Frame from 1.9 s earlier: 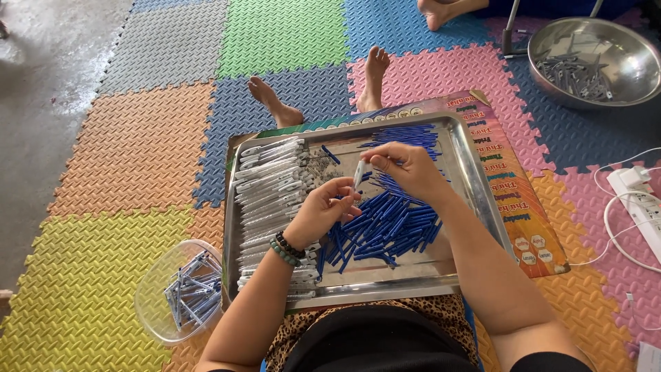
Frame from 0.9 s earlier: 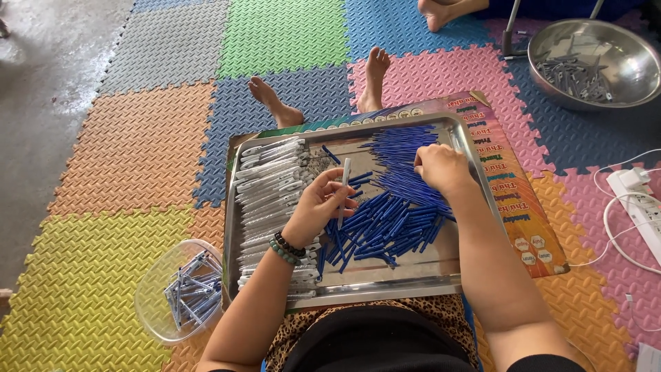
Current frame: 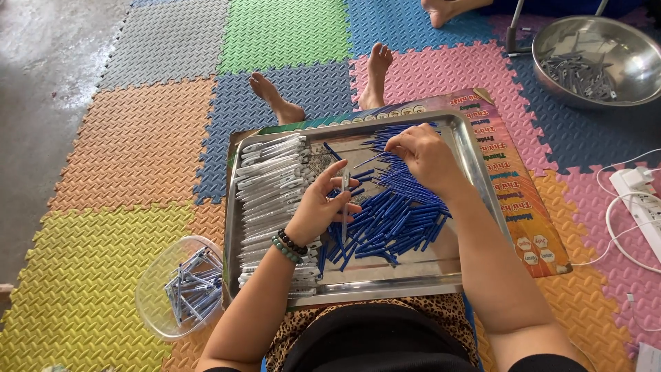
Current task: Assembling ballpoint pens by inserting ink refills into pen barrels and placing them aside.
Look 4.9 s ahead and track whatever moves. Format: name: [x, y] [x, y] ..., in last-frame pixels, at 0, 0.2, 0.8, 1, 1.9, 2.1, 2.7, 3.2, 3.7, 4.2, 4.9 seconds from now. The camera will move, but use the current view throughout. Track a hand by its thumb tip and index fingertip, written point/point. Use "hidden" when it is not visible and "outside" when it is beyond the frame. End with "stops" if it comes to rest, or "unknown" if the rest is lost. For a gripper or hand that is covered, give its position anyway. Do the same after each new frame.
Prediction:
thin blue ink refill: [380, 155] [378, 158] [365, 176] hidden hidden hidden hidden hidden hidden hidden hidden
left hand: [346, 193]/[343, 160] [349, 197]/[351, 166] [356, 205]/[360, 174] [353, 199]/[353, 168] [345, 187]/[341, 156] [346, 189]/[342, 157] [351, 198]/[351, 167] [356, 202]/[357, 171] [356, 199]/[359, 176] stops
right hand: [392, 150]/[386, 148] [387, 151]/[381, 151] [372, 172]/[358, 162] [366, 175]/[351, 153] [374, 213]/[380, 208] [373, 190]/[376, 188] [369, 171]/[361, 165] [367, 160]/[361, 141] [369, 159]/[365, 150] [364, 165]/[360, 162] [362, 172]/[362, 171]

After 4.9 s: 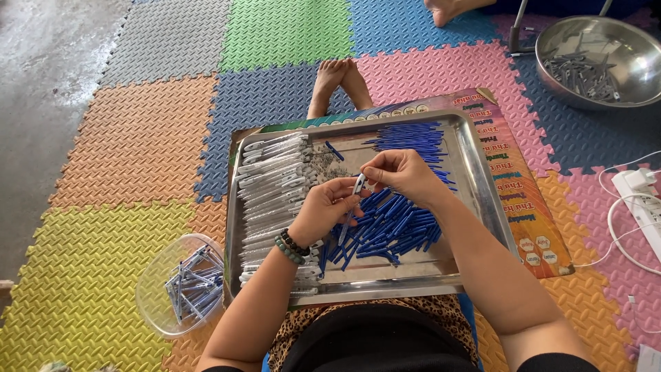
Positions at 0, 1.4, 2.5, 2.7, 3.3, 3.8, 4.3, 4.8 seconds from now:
clear pen barrel with white clip: [351, 207] [350, 207] [140, 241] [165, 256] hidden hidden hidden hidden
clear pen barrel with white clip: hidden hidden hidden hidden hidden hidden [300, 161] [343, 198]
left hand: [357, 197]/[360, 179] [357, 193]/[359, 176] [142, 243]/[138, 236] [150, 245]/[128, 236] [276, 208]/[276, 192] [277, 207]/[278, 196] [303, 174]/[299, 139] [340, 177]/[340, 155]
right hand: [365, 172]/[364, 171] [366, 168]/[362, 167] [363, 186]/[362, 183] [364, 186]/[364, 184] [364, 191]/[372, 186] [375, 197]/[376, 196] [376, 200]/[376, 199] [371, 195]/[374, 195]

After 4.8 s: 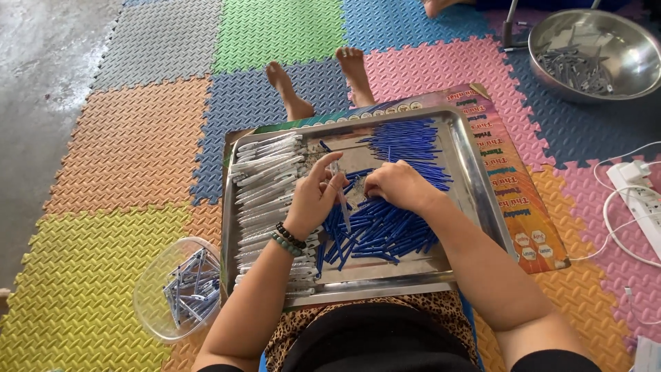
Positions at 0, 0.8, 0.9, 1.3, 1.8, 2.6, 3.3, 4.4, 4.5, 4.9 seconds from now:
clear pen barrel with white clip: [341, 196] [349, 203] [351, 204] [353, 205] [351, 204] [354, 201] [356, 203] [358, 209] stops
left hand: [338, 175]/[338, 153] [351, 180]/[348, 162] [355, 183]/[350, 166] [359, 186]/[354, 167] [357, 186]/[351, 180] [354, 181]/[351, 174] [356, 183]/[351, 164] [360, 190]/[362, 171] [362, 192]/[363, 173] [364, 196]/[366, 175]
right hand: [369, 194]/[372, 193] [365, 157]/[363, 154] [361, 162]/[361, 155] [355, 166]/[359, 157] [359, 169]/[360, 162] [375, 159]/[370, 155] [416, 154]/[412, 144] [385, 143]/[377, 141] [382, 145]/[376, 144] [384, 141]/[377, 139]

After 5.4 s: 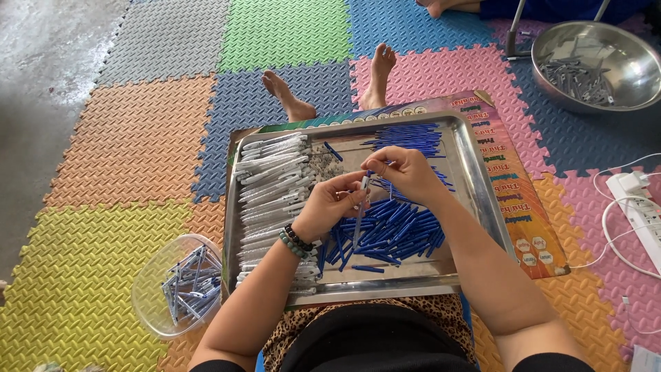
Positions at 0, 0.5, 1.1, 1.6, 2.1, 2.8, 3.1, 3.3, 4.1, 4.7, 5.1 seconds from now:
clear pen barrel with white clip: [360, 211] [347, 194] [352, 200] [353, 206] [357, 209] stops
left hand: [363, 191]/[363, 171] [343, 174]/[343, 152] [351, 180]/[350, 160] [358, 186]/[354, 167] [361, 193]/[361, 169] [363, 191]/[361, 172] [360, 190]/[360, 174] [359, 189]/[358, 176] [357, 188]/[359, 180] stops
right hand: [370, 164]/[364, 162] [367, 227]/[369, 217] [371, 177]/[358, 166] [374, 165]/[362, 161] [372, 168]/[372, 146] [371, 163]/[369, 149] [370, 165]/[367, 155] [368, 165]/[364, 159] [367, 170]/[364, 170] [368, 173]/[364, 172] [366, 175]/[368, 177]

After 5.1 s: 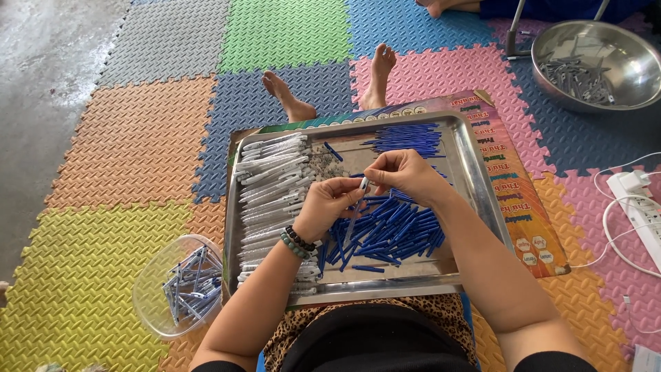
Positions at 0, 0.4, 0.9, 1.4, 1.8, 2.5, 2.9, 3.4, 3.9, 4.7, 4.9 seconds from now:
clear pen barrel with white clip: [356, 210] [356, 211] [333, 191] [333, 196] [331, 194] [134, 205] hidden hidden hidden hidden hidden
clear pen barrel with white clip: hidden hidden hidden hidden hidden hidden hidden hidden [324, 171] [344, 198] [347, 200]
left hand: [359, 191]/[359, 182] [359, 190]/[359, 181] [324, 163]/[318, 135] [324, 167]/[325, 148] [329, 168]/[322, 141] [143, 208]/[134, 195] [176, 212]/[163, 196] [272, 196]/[273, 189] [325, 171]/[317, 127] [349, 182]/[342, 155] [348, 179]/[347, 159]
right hand: [367, 175]/[368, 176] [369, 175]/[365, 173] [360, 169]/[357, 157] [362, 168]/[358, 160] [365, 168]/[361, 161] [357, 179]/[354, 173] [358, 180]/[357, 178] [356, 185]/[359, 184] [365, 177]/[354, 174] [365, 170]/[363, 157] [370, 167]/[362, 156]

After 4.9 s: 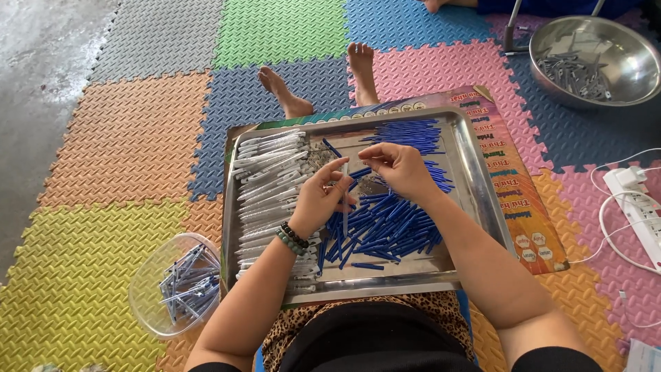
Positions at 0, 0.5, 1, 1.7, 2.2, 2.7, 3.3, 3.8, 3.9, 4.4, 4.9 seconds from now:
left hand: [346, 177]/[345, 157] [348, 178]/[344, 157] [352, 182]/[350, 164] [344, 173]/[341, 165] [348, 176]/[342, 168] [345, 175]/[339, 165] [346, 173]/[340, 166] [349, 178]/[342, 169] [349, 180]/[343, 168] [349, 179]/[346, 170] [360, 189]/[355, 170]
right hand: [369, 165]/[361, 154] [364, 169]/[359, 157] [359, 172]/[357, 157] [355, 176]/[354, 163] [355, 179]/[356, 167] [353, 173]/[355, 178] [354, 174]/[352, 165] [355, 173]/[348, 168] [355, 174]/[346, 168] [356, 178]/[349, 171] [361, 166]/[359, 158]

